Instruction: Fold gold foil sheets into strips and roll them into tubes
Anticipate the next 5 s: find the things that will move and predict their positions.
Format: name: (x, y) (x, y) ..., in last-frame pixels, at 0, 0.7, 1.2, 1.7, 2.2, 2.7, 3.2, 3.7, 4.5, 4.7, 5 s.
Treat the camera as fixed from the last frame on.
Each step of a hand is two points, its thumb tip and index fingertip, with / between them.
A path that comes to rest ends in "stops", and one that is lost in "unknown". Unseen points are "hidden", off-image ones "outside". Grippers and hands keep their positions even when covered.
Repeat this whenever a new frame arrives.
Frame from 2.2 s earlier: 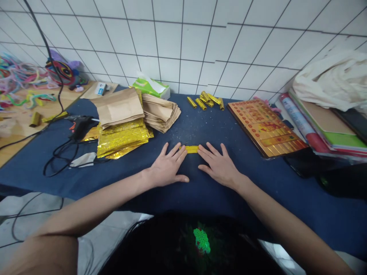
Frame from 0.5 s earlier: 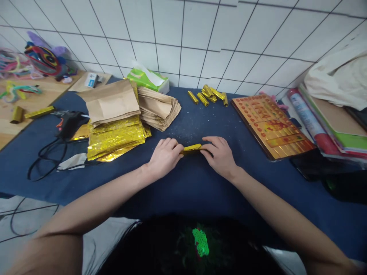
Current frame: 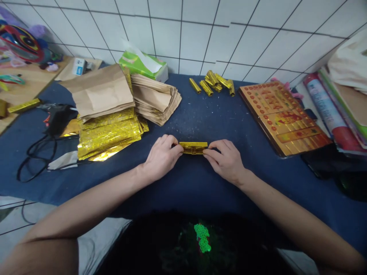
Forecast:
left hand: (180, 151)/(180, 152) (184, 154)/(184, 155) (183, 150)/(180, 154) (182, 149)/(176, 150) (184, 150)/(187, 142) (185, 149)/(185, 147) (185, 149)/(185, 147) (185, 149)/(187, 147) (187, 158)/(187, 149) (187, 167)/(188, 148) (190, 178)/(188, 152)
right hand: (207, 154)/(204, 153) (205, 154)/(203, 156) (202, 149)/(206, 155) (202, 148)/(209, 153) (201, 149)/(200, 142) (200, 149)/(200, 142) (201, 143)/(200, 143) (202, 145)/(199, 147) (202, 154)/(200, 153) (204, 158)/(199, 152) (200, 166)/(197, 146)

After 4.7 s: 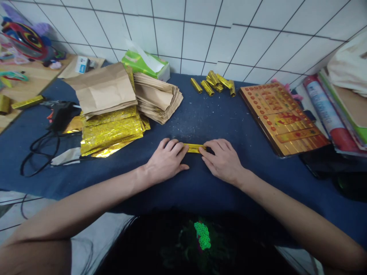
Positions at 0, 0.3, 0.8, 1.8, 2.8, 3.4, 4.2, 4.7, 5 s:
left hand: (188, 165)/(189, 147) (190, 176)/(189, 150) (195, 188)/(192, 157) (185, 169)/(184, 150) (192, 182)/(190, 150) (198, 200)/(193, 160) (195, 197)/(193, 161) (188, 185)/(191, 160) (186, 183)/(192, 160)
right hand: (204, 156)/(200, 151) (200, 164)/(198, 145) (199, 149)/(194, 136) (196, 161)/(196, 141) (199, 157)/(197, 140) (187, 138)/(192, 122) (200, 128)/(204, 135) (197, 143)/(204, 144) (196, 147)/(197, 145)

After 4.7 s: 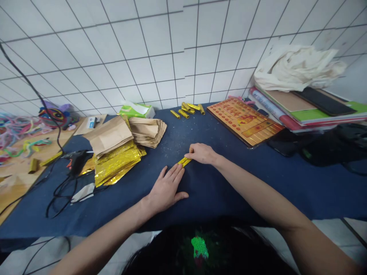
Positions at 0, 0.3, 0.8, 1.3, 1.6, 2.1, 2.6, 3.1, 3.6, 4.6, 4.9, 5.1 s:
folded gold foil strip: (184, 162) (184, 162) (185, 141) (183, 141) (184, 141) (185, 142) stops
left hand: (187, 194)/(185, 170) (185, 192)/(185, 171) (178, 149)/(173, 141) (187, 138)/(183, 142) (189, 138)/(186, 139) (185, 134)/(182, 141) (185, 134)/(181, 142) (184, 134)/(181, 143) (185, 135)/(182, 143) (182, 134)/(178, 141) stops
right hand: (186, 155)/(192, 156) (184, 158)/(186, 157) (192, 139)/(192, 144) (190, 143)/(191, 151) (191, 144)/(192, 152) (191, 144)/(193, 151) (192, 144)/(195, 152) (192, 144)/(195, 152) (192, 144)/(188, 148) (192, 144)/(195, 149) (195, 142)/(197, 147) (194, 142)/(195, 145)

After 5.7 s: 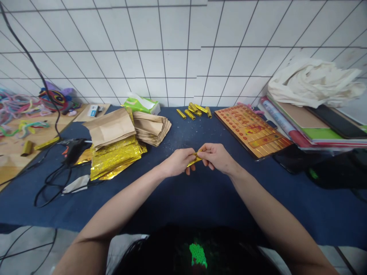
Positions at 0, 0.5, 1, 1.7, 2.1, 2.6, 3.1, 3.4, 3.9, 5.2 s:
folded gold foil strip: (194, 160) (196, 157) (195, 155) (196, 155) (197, 151) (195, 148) (193, 148) (193, 148) (193, 148) (187, 150)
left hand: (196, 157)/(194, 164) (195, 156)/(192, 162) (194, 154)/(191, 162) (195, 155)/(191, 164) (192, 152)/(191, 155) (188, 146)/(190, 147) (187, 146)/(192, 147) (186, 151)/(193, 146) (185, 151)/(193, 146) (193, 148)/(191, 152)
right hand: (197, 154)/(199, 157) (198, 151)/(200, 155) (196, 152)/(198, 155) (197, 148)/(198, 155) (203, 143)/(203, 148) (201, 148)/(199, 145) (201, 148)/(200, 146) (202, 148)/(200, 144) (204, 149)/(201, 145) (187, 158)/(186, 165)

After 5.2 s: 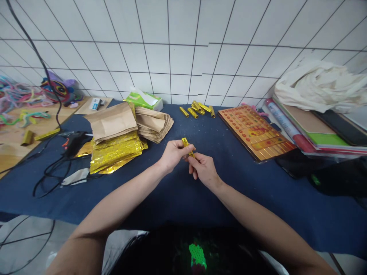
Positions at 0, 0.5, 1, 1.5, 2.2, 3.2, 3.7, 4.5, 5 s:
folded gold foil strip: (189, 148) (196, 145) (200, 148) (202, 156) hidden (194, 152) (189, 145) (196, 149) (204, 149)
left hand: (196, 147)/(193, 151) (193, 147)/(188, 153) (200, 160)/(196, 168) (202, 163)/(195, 172) (199, 163)/(196, 166) (192, 150)/(185, 156) (192, 142)/(183, 147) (192, 153)/(187, 158) (198, 158)/(193, 163)
right hand: (188, 156)/(187, 164) (203, 143)/(203, 153) (202, 146)/(206, 158) (198, 148)/(206, 162) (194, 152)/(194, 167) (198, 149)/(202, 161) (192, 153)/(195, 165) (205, 143)/(208, 155) (195, 151)/(201, 163)

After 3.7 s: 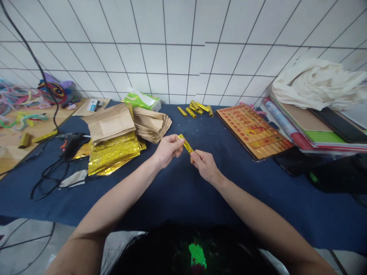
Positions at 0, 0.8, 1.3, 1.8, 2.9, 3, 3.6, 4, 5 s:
folded gold foil strip: (187, 145) (194, 149) (202, 149) (197, 152) (194, 151) (194, 151) (204, 139) (195, 148) (198, 149)
left hand: (189, 141)/(181, 147) (190, 152)/(185, 158) (196, 157)/(192, 163) (195, 158)/(189, 164) (192, 151)/(188, 159) (192, 151)/(188, 158) (180, 135)/(179, 141) (191, 149)/(185, 157) (193, 148)/(188, 158)
right hand: (190, 153)/(193, 164) (203, 143)/(206, 154) (193, 151)/(199, 162) (201, 144)/(210, 156) (199, 145)/(205, 159) (200, 144)/(204, 158) (214, 134)/(215, 149) (203, 141)/(207, 154) (200, 144)/(206, 157)

